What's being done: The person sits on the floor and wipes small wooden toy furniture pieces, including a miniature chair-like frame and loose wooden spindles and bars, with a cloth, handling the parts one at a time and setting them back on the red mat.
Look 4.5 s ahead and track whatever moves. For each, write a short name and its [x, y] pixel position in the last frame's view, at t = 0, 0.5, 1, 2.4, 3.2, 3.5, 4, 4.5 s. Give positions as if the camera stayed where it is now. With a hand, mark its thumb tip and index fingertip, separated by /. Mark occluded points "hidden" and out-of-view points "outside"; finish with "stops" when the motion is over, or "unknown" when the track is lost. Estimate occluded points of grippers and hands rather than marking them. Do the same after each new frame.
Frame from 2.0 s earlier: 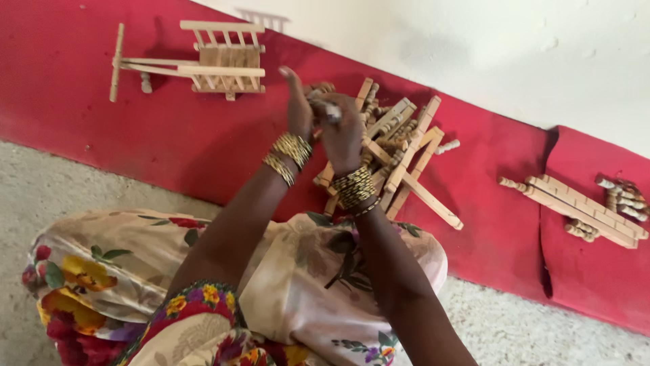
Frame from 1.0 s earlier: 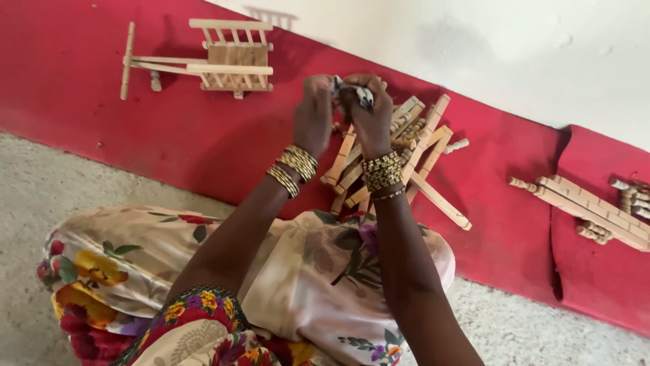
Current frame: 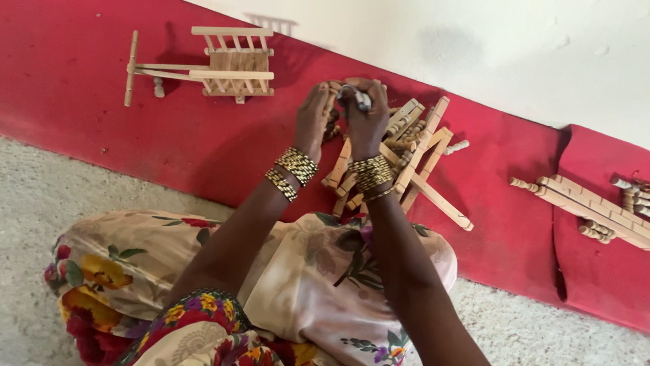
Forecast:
grey-white wiping cloth: [355, 97] [345, 99] [355, 111] [351, 104] [348, 112] [348, 107] [340, 102] [338, 102]
bunch of turned wooden spindles: [331, 108] [334, 116] [338, 123] [331, 124] [334, 104] [338, 118] [335, 118] [331, 119]
left hand: [320, 80]/[336, 83] [322, 91]/[340, 110] [325, 94]/[336, 87] [330, 104]/[341, 115] [313, 82]/[342, 90] [313, 87]/[344, 96] [307, 85]/[344, 93] [304, 83]/[337, 85]
right hand: [341, 93]/[347, 85] [343, 90]/[344, 87] [336, 99]/[339, 92] [349, 106]/[350, 93] [340, 106]/[338, 98] [349, 108]/[347, 98] [338, 102]/[340, 93] [334, 107]/[333, 93]

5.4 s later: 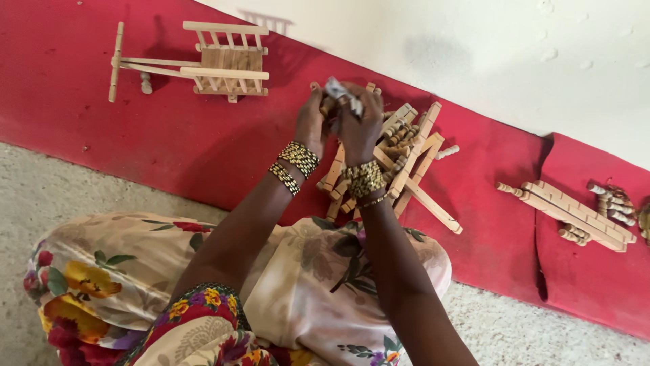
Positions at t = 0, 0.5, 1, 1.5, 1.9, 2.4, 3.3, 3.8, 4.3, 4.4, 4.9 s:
grey-white wiping cloth: [342, 97] [352, 76] [346, 63] [362, 59] [373, 53] [359, 47] [348, 56] [336, 88] [311, 106] [309, 109] [320, 95]
bunch of turned wooden spindles: [328, 107] [336, 81] [334, 71] [344, 75] [356, 66] [350, 69] [338, 80] [327, 102] [313, 94] [313, 96] [308, 108]
left hand: [317, 87]/[339, 88] [313, 51]/[340, 64] [313, 34]/[346, 43] [322, 38]/[360, 55] [333, 34]/[377, 54] [344, 34]/[357, 46] [332, 54]/[344, 60] [315, 72]/[333, 82] [283, 89]/[317, 94] [285, 86]/[316, 92] [287, 88]/[316, 87]
right hand: [345, 105]/[349, 92] [352, 79]/[352, 66] [344, 60]/[342, 44] [360, 61]/[363, 50] [373, 57]/[372, 46] [357, 51]/[355, 38] [352, 62]/[352, 49] [344, 96]/[337, 85] [315, 97]/[313, 93] [311, 99]/[309, 95] [324, 94]/[323, 89]

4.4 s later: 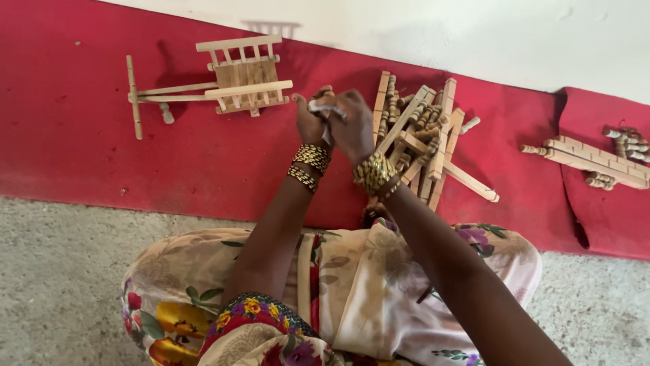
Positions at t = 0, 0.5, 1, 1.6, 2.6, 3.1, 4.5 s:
grey-white wiping cloth: [324, 109] [333, 93] [348, 86] [347, 111] [320, 122] [319, 109] [413, 103]
bunch of turned wooden spindles: [324, 95] [324, 108] [335, 105] [327, 105] [317, 106] [321, 100] hidden
left hand: [294, 90]/[327, 90] [299, 92]/[328, 86] [328, 91]/[344, 99] [318, 90]/[329, 90] [273, 103]/[320, 95] [279, 95]/[320, 96] [361, 116]/[363, 119]
right hand: [325, 98]/[323, 95] [336, 91]/[335, 86] [344, 92]/[346, 81] [339, 111]/[339, 99] [318, 119]/[313, 112] [322, 114]/[320, 109] [401, 110]/[414, 96]

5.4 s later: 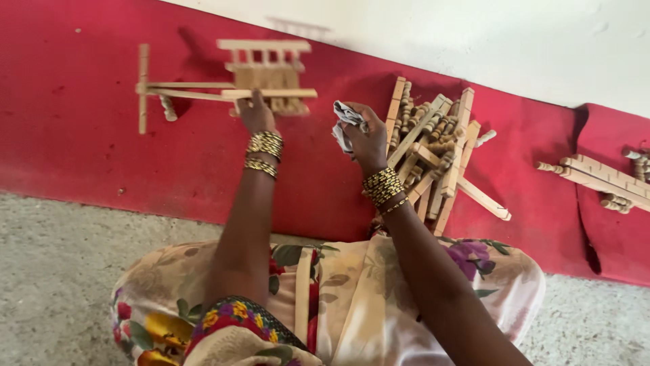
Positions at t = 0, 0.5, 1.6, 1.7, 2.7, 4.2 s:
grey-white wiping cloth: [348, 124] [345, 132] [362, 109] [348, 99] [285, 90] [292, 103]
miniature wooden cart with railings: [256, 84] [328, 93] [309, 123] [315, 127] [320, 107] [309, 98]
left hand: [254, 75]/[238, 73] [336, 116]/[329, 113] [269, 62]/[289, 43] [290, 51]/[314, 54] [255, 31]/outside [267, 35]/[275, 25]
right hand: [346, 125]/[346, 108] [333, 134]/[335, 122] [383, 96]/[364, 79] [365, 90]/[363, 61] [300, 117]/[299, 104] [285, 94]/[288, 78]

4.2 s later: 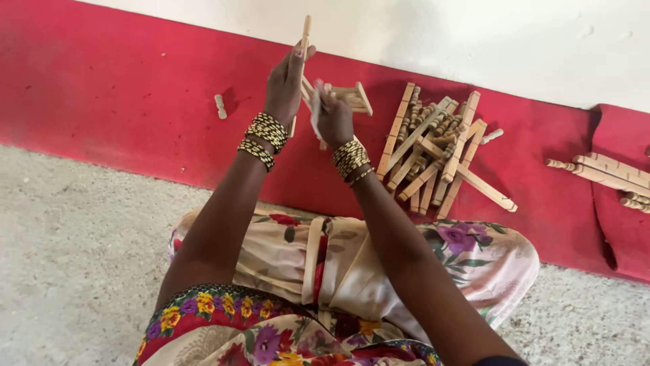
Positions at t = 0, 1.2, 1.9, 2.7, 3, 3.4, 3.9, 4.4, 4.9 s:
grey-white wiping cloth: [318, 108] [325, 62] [341, 85] [344, 102] [368, 90] [370, 94] [367, 93] [362, 89] [365, 131]
miniature wooden cart with railings: [327, 98] [335, 111] [343, 120] [340, 117] [343, 113] stops
left hand: [297, 51]/[305, 44] [311, 36]/[321, 53] [354, 54]/[342, 32] [356, 46]/[342, 20] [349, 44]/[334, 20] [353, 44]/[340, 19] [334, 47]/[321, 24] [330, 46]/[317, 24] [337, 41]/[322, 18]
right hand: [312, 100]/[315, 87] [326, 66]/[324, 55] [340, 69]/[338, 68] [339, 99]/[340, 102] [370, 91]/[365, 94] [376, 101]/[378, 84] [370, 104]/[368, 99] [363, 86]/[362, 83] [363, 131]/[361, 125]

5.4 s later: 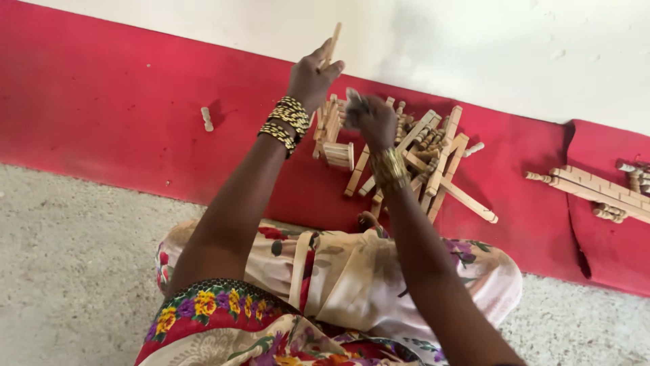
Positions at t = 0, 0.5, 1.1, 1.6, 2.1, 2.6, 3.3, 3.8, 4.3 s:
grey-white wiping cloth: [354, 106] [332, 117] [339, 132] [337, 122] [351, 156] [346, 107] [332, 95] [339, 84] [343, 47]
miniature wooden cart with railings: [332, 125] [328, 128] [323, 124] [324, 125] [327, 124] [331, 127] [322, 133] [326, 132] [331, 129]
left hand: [346, 59]/[330, 34] [342, 72]/[327, 49] [323, 74]/[311, 50] [319, 73]/[307, 50] [322, 64]/[308, 39] [341, 66]/[327, 39] [325, 59]/[325, 50] [320, 60]/[329, 57] [322, 65]/[324, 75]
right hand: [355, 100]/[351, 102] [333, 124]/[335, 119] [335, 132]/[335, 126] [333, 135]/[327, 126] [356, 155]/[352, 141] [346, 115]/[347, 106] [326, 101]/[333, 89] [340, 87]/[332, 89] [351, 44]/[348, 37]

